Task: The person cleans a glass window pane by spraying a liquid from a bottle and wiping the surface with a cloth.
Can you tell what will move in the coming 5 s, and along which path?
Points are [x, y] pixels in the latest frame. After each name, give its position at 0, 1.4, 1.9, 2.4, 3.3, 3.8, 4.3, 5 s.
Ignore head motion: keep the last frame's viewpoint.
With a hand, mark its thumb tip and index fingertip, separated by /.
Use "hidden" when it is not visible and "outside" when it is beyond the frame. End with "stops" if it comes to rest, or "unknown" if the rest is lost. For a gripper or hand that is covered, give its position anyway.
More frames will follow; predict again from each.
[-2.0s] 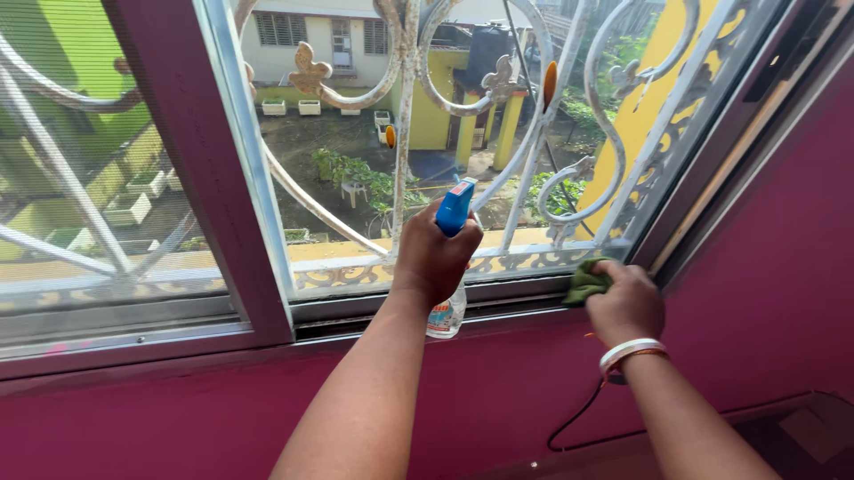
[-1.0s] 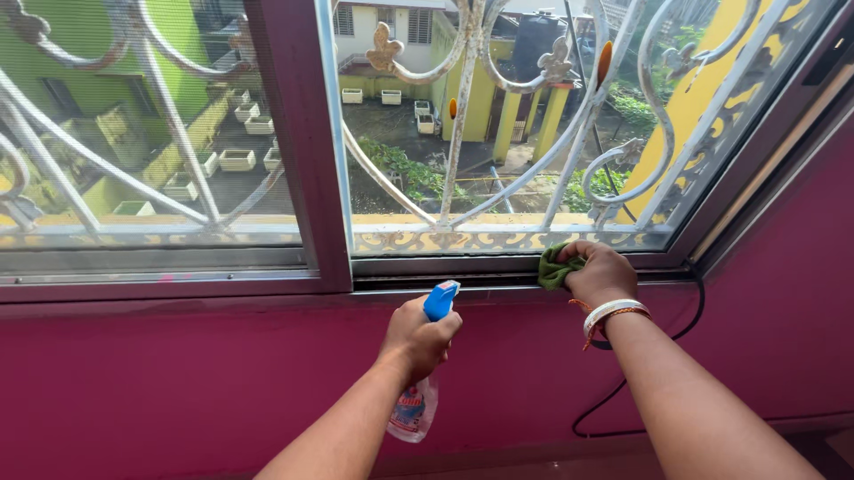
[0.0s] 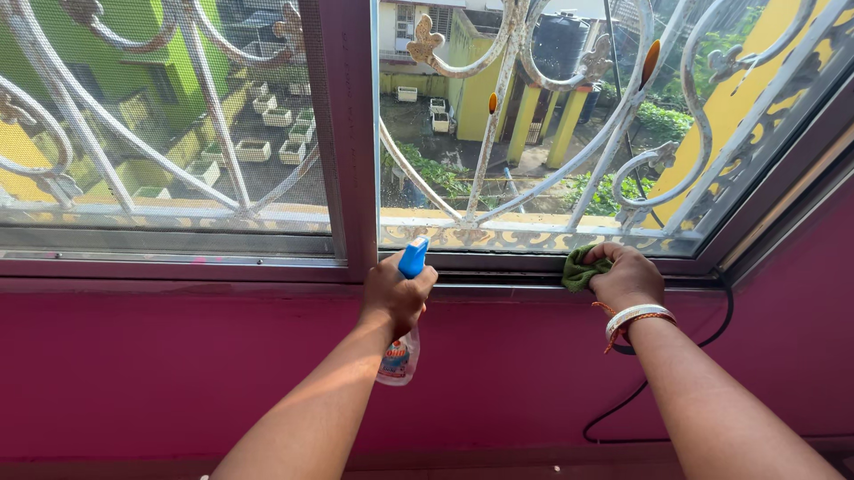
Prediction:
clear spray bottle with blue nozzle: [403, 315] [408, 295] stops
green cloth: [582, 268] [461, 265] [574, 267] [523, 262] [510, 266] [442, 280] [451, 294] [579, 290]
left hand: [429, 269]/[424, 284] [436, 255]/[427, 266] stops
right hand: [593, 281]/[590, 263] [474, 276]/[463, 259] [586, 278]/[577, 258] [537, 273]/[528, 255] [530, 275]/[514, 253] [457, 293]/[444, 260] [468, 305]/[458, 283] [596, 294]/[574, 271]

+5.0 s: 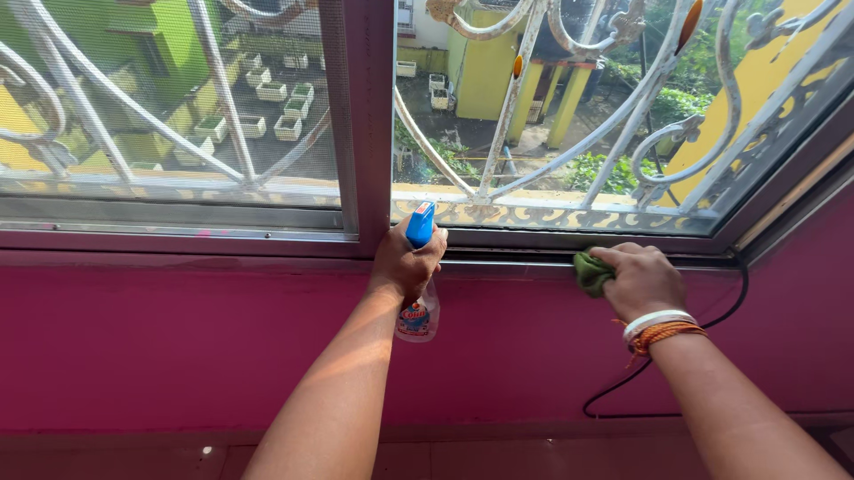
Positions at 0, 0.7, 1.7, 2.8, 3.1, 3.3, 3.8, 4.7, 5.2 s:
clear spray bottle with blue nozzle: [418, 275] [416, 278] [322, 285] [319, 279] [321, 277] [328, 280] [427, 281] [429, 288] [425, 292]
green cloth: [592, 271] [580, 272] [435, 236] [555, 254] [448, 253] [458, 255] [540, 255] [589, 274] [501, 272]
left hand: [445, 235]/[437, 246] [448, 238]/[439, 252] [344, 253]/[343, 257] [338, 242]/[341, 242] [342, 243]/[343, 244] [353, 249]/[349, 252] [459, 252]/[451, 256] stops
right hand: [610, 274]/[588, 251] [592, 274]/[575, 249] [455, 244]/[434, 224] [569, 261]/[553, 241] [476, 258]/[455, 243] [482, 259]/[463, 245] [565, 259]/[543, 240] [595, 282]/[597, 268] [515, 280]/[509, 253]

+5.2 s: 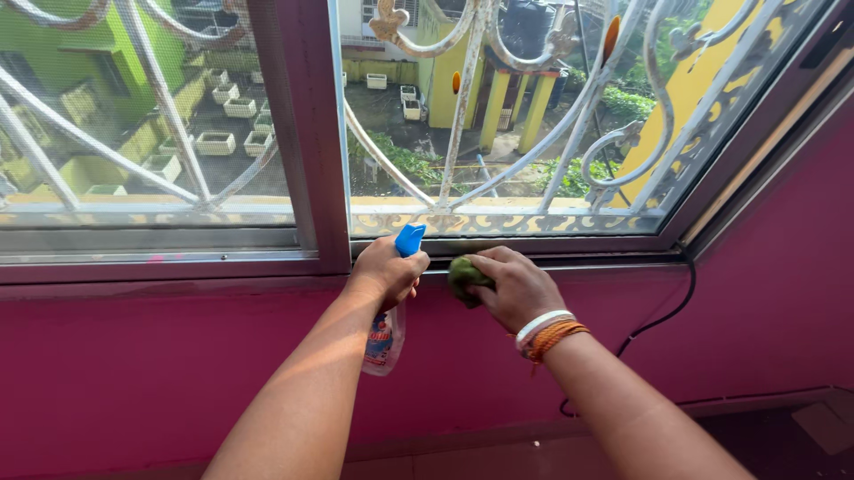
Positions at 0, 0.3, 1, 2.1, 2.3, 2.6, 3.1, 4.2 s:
clear spray bottle with blue nozzle: [392, 303] [395, 302] [393, 301] [396, 300] [406, 294] [513, 303] [512, 287] [500, 290]
green cloth: [467, 279] [580, 276] [556, 274] [615, 273] [619, 273] [616, 270] [616, 272] [673, 241]
left hand: [424, 257]/[420, 265] [423, 257]/[421, 270] [422, 255]/[418, 269] [425, 256]/[421, 267] [447, 259]/[436, 265] [567, 266]/[537, 277] [564, 255]/[539, 264] [544, 249]/[531, 261]
right hand: [480, 285]/[474, 259] [586, 277]/[575, 257] [572, 274]/[553, 256] [619, 271]/[607, 254] [633, 266]/[620, 254] [625, 266]/[615, 252] [626, 272]/[616, 254] [689, 232]/[701, 235]

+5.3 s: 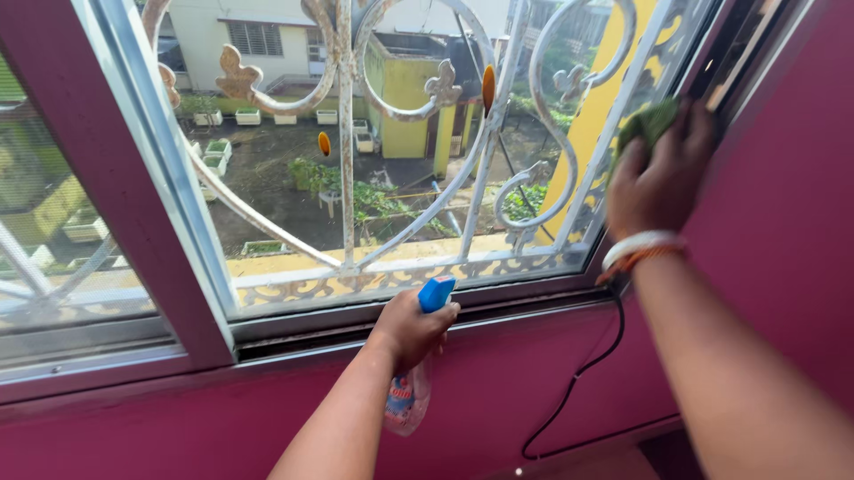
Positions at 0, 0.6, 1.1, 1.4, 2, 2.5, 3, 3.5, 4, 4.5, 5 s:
green cloth: [650, 129] [633, 195] [601, 264] [561, 291] [580, 298] [519, 297] [467, 271] [553, 295] [539, 304] [519, 309] [567, 305]
right hand: [640, 146]/[673, 112] [622, 193]/[656, 176] [597, 264]/[619, 251] [562, 300]/[574, 286] [594, 311]/[583, 283] [528, 302]/[533, 281] [467, 282]/[483, 265] [549, 300]/[554, 281] [552, 311]/[549, 289] [527, 316]/[527, 294] [574, 315]/[567, 289]

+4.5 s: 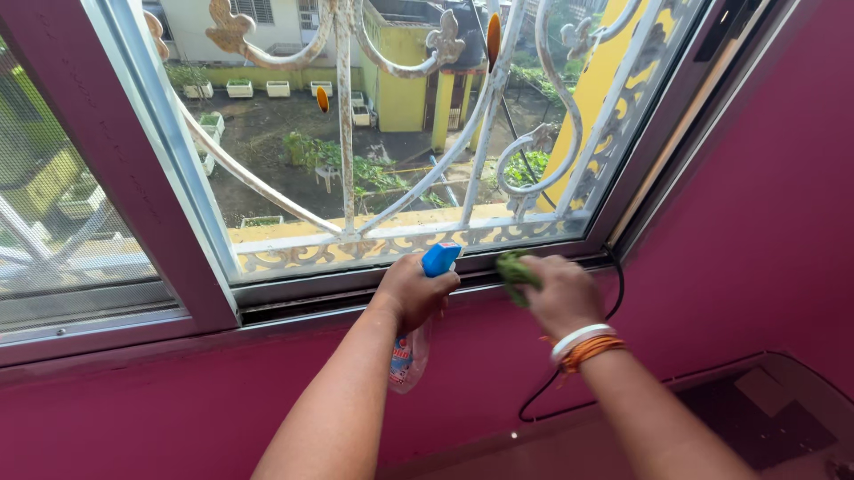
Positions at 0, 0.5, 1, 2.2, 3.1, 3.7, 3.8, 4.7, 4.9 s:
clear spray bottle with blue nozzle: [419, 320] [415, 325] [384, 320] [269, 363] [360, 336] [400, 328] [400, 336] stops
green cloth: [518, 275] [565, 270] [442, 283] [510, 282] [505, 277] [567, 267] [540, 280] [582, 270] [627, 218]
left hand: [456, 279]/[449, 283] [454, 281]/[450, 284] [415, 278]/[412, 283] [305, 309]/[304, 321] [400, 291]/[392, 297] [444, 283]/[434, 295] stops
right hand: [526, 281]/[525, 260] [572, 280]/[565, 255] [457, 298]/[449, 276] [519, 292]/[514, 266] [526, 284]/[514, 264] [576, 278]/[568, 256] [550, 285]/[542, 260] [596, 270]/[593, 244] [635, 208]/[653, 191]

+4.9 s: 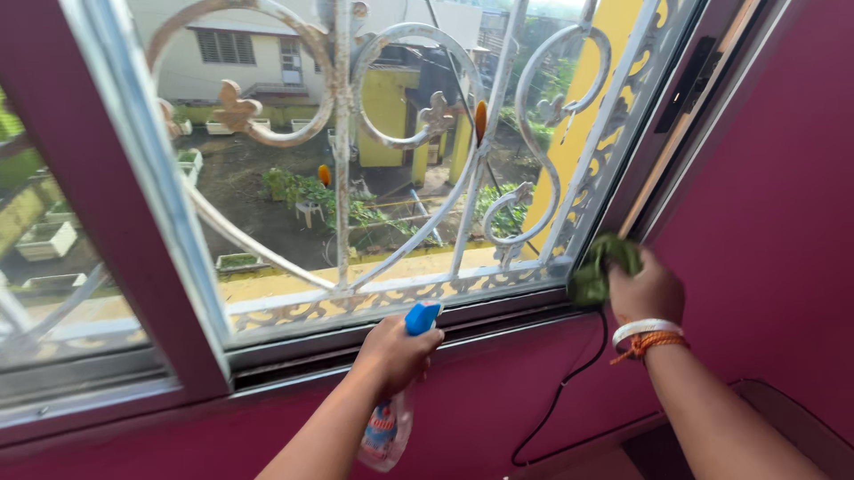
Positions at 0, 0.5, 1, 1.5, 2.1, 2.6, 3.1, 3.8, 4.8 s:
clear spray bottle with blue nozzle: [398, 389] [491, 325] [550, 266] [562, 238] [560, 243] [574, 232] [588, 205] [582, 200] [597, 171]
green cloth: [603, 269] [545, 276] [578, 270] [604, 229] [594, 250] [603, 251] [667, 92] [678, 67] [662, 105]
left hand: [440, 333]/[426, 351] [532, 276]/[509, 293] [594, 209]/[572, 226] [609, 185]/[588, 203] [607, 190]/[584, 209] [619, 175]/[595, 199] [639, 146]/[618, 175] [631, 140]/[612, 165] [655, 104]/[639, 130]
right hand: [609, 261]/[625, 245] [537, 284]/[558, 268] [555, 269]/[561, 259] [606, 227]/[608, 234] [579, 250]/[584, 250] [586, 250]/[589, 253] [672, 112]/[684, 77] [717, 74]/[691, 61] [687, 134]/[672, 102]

